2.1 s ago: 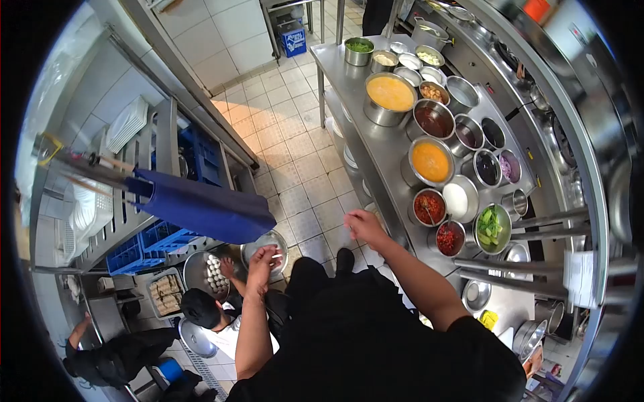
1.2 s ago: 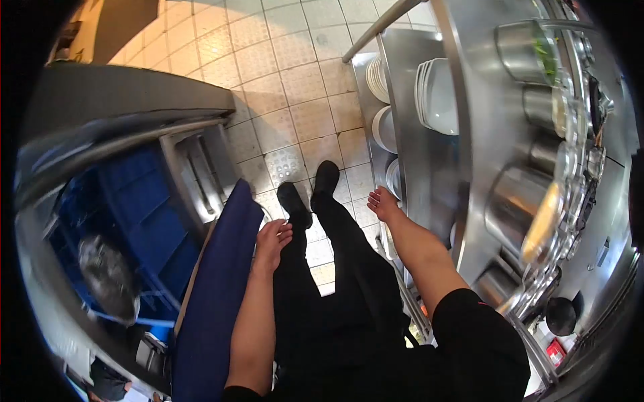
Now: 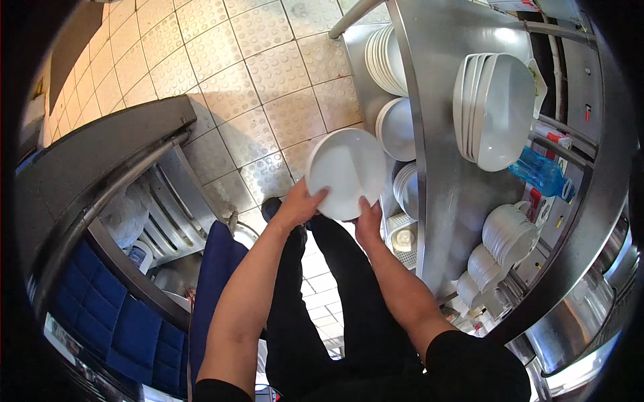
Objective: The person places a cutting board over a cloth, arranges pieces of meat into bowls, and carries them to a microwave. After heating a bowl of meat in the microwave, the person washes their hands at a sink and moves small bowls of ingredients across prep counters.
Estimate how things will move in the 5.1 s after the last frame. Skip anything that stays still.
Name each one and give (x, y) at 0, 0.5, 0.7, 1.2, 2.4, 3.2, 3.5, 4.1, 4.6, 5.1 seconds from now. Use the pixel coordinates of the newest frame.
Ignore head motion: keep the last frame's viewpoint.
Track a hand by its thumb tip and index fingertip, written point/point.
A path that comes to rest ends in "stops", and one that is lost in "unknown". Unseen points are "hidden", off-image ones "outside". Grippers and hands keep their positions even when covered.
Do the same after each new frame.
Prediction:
white round plate: (346, 173) (291, 172) (279, 189) (220, 245) (414, 397) (465, 373) (464, 369) (476, 362) stops
white round plate: (401, 129) (401, 129) (400, 130) (362, 210) (430, 400) (433, 382) (434, 381) (448, 374) stops
left hand: (333, 193)/(326, 181) (268, 201)/(270, 192) (260, 218)/(261, 206) (206, 277)/(188, 258) outside/(410, 397) (458, 373)/(457, 369) (455, 371)/(455, 365) (466, 364)/(467, 358) (468, 363)/(470, 357) (466, 372)/(468, 367)
right hand: (364, 198)/(367, 187) (391, 146)/(381, 147) (398, 152)/(393, 149) (367, 226)/(359, 220) (412, 401)/(416, 396) (426, 385)/(431, 379) (430, 383)/(435, 378) (442, 380)/(445, 376) (443, 380)/(443, 376) (419, 383)/(419, 382)

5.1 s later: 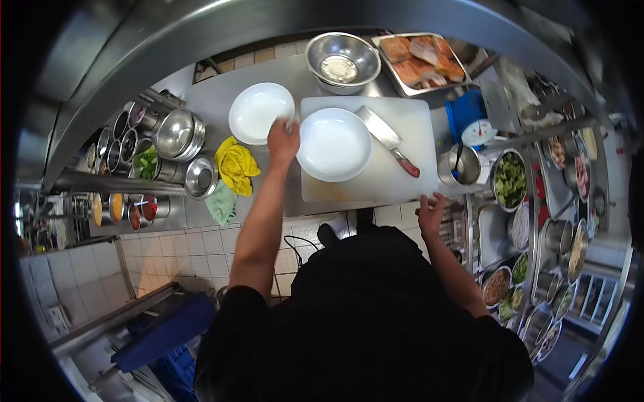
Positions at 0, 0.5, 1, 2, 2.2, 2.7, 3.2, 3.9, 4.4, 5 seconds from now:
white round plate: (334, 145) (334, 145) (334, 145) (334, 145) (332, 156) (276, 121) (257, 113) stops
cleaver with red-brown handle: (386, 138) (386, 138) (386, 138) (386, 138) (386, 138) (379, 139) (381, 148) (405, 83) (293, 110) (229, 148)
left hand: (297, 122)/(289, 121) (337, 98)/(318, 94) (330, 106)/(310, 100) (290, 193)/(290, 194) (308, 179)/(303, 181) (260, 150)/(262, 147) (245, 134)/(244, 134) (254, 172)/(264, 181) (291, 216)/(295, 218) (264, 261)/(269, 260)
right hand: (424, 197)/(435, 194) (422, 194)/(438, 187) (425, 195)/(439, 188) (429, 193)/(440, 187) (424, 191)/(434, 182) (400, 169)/(403, 157) (396, 178)/(400, 168) (419, 120)/(423, 113) (308, 145)/(311, 139) (229, 169)/(237, 166)

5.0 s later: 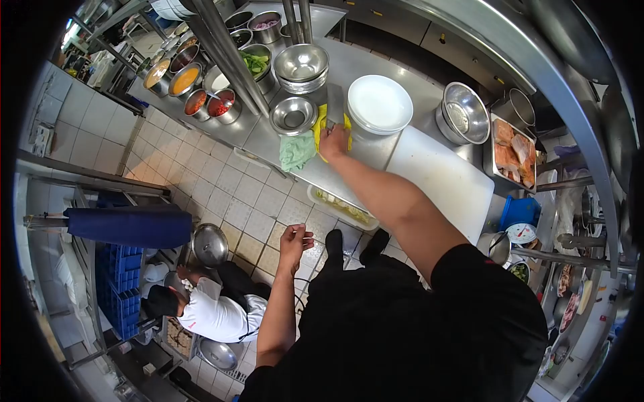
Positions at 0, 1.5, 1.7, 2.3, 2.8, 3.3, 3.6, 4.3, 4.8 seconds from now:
cleaver with red-brown handle: (335, 111) (332, 125) stops
white cutting board: (441, 186) (433, 197) (438, 206) (455, 271) (422, 358) (401, 382) (422, 382) (512, 398) (512, 385)
left hand: (304, 225)/(306, 228) (382, 173)/(368, 184) (376, 185)/(370, 188) (368, 213)/(366, 201) (413, 325)/(410, 315) (399, 364)/(395, 355) (413, 361)/(409, 353) (521, 382)/(514, 371) (525, 370)/(516, 359)
right hand: (325, 127)/(333, 130) (471, 247)/(460, 250) (471, 259)/(462, 260) (443, 358)/(440, 346) outside/(388, 391) outside outside outside outside

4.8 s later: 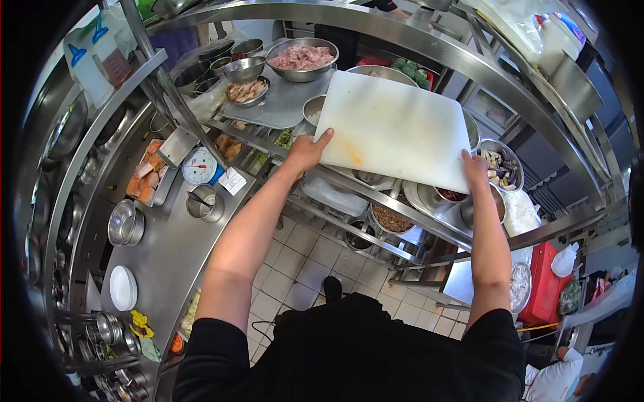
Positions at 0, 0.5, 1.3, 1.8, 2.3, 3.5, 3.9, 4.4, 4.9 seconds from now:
light green cloth: (150, 349) (150, 349) (148, 348) (165, 341) (145, 291) (127, 258) (108, 254) (107, 262) (112, 263)
left hand: (334, 131)/(326, 149) (321, 135)/(325, 154) (159, 354)/(156, 357) (173, 342)/(170, 338) (141, 293)/(144, 291) (109, 264)/(107, 258) (90, 273)/(88, 273) (77, 275)/(81, 274) (79, 269)/(81, 266)
right hand: (464, 150)/(462, 158) (464, 152)/(481, 144) (255, 198)/(258, 183) (156, 287)/(152, 281) (164, 289)/(160, 283) (124, 246)/(115, 237) (115, 210)/(111, 210) (108, 207)/(109, 208) (126, 207)/(125, 204)

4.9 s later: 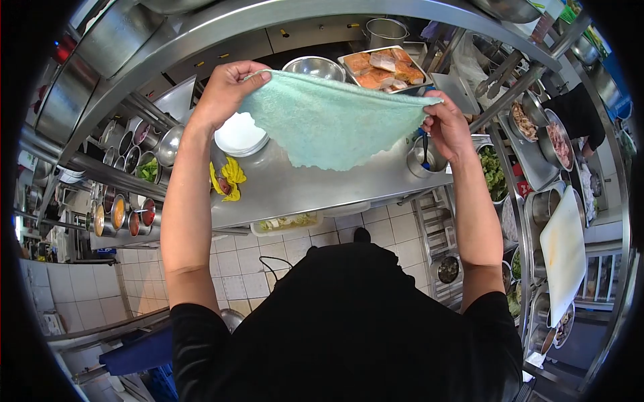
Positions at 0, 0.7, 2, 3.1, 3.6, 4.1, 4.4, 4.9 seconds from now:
light green cloth: (334, 121) (276, 156) (339, 143) (388, 152) (359, 135) (334, 102) (331, 152) (330, 165)
left hand: (271, 75)/(274, 74) (321, 113)/(319, 106) (244, 127)/(235, 126) (359, 166)/(363, 160) (273, 135)/(273, 140) (263, 100)/(266, 106) (296, 193)/(290, 193) (296, 190)/(292, 184)
right hand: (430, 105)/(427, 99) (314, 133)/(318, 96) (424, 84)/(420, 85) (432, 88)/(419, 90) (451, 88)/(445, 92) (415, 86)/(411, 86) (391, 178)/(391, 173) (385, 187)/(381, 178)

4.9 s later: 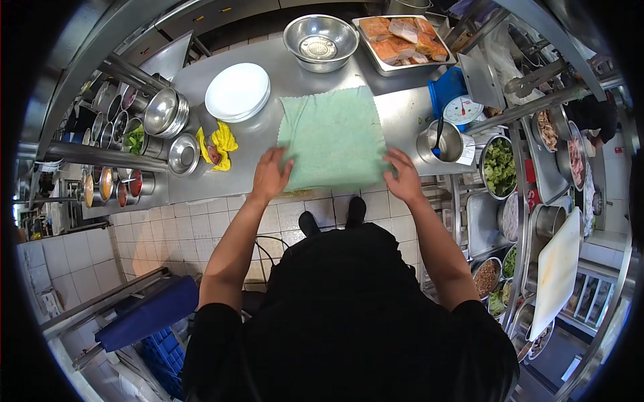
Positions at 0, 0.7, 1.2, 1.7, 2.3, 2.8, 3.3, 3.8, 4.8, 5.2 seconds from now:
white cutting board: (557, 271) (557, 271) (557, 271) (557, 271) (557, 271) (550, 264) (550, 263) (528, 236) (341, 141) (336, 134)
left hand: (291, 164)/(288, 157) (293, 122)/(290, 98) (310, 163)/(307, 135) (307, 173)/(296, 144) (275, 161)/(262, 140) (511, 250)/(510, 241) (555, 261)/(551, 257) (492, 263)/(496, 238) (280, 169)/(278, 170) (279, 157)/(273, 160)
right hand: (390, 171)/(387, 160) (359, 105)/(369, 90) (376, 161)/(375, 143) (379, 158)/(380, 140) (458, 208)/(461, 201) (558, 321)/(556, 324) (556, 310)/(550, 313) (562, 302)/(566, 303) (406, 136)/(415, 131) (399, 130)/(409, 124)

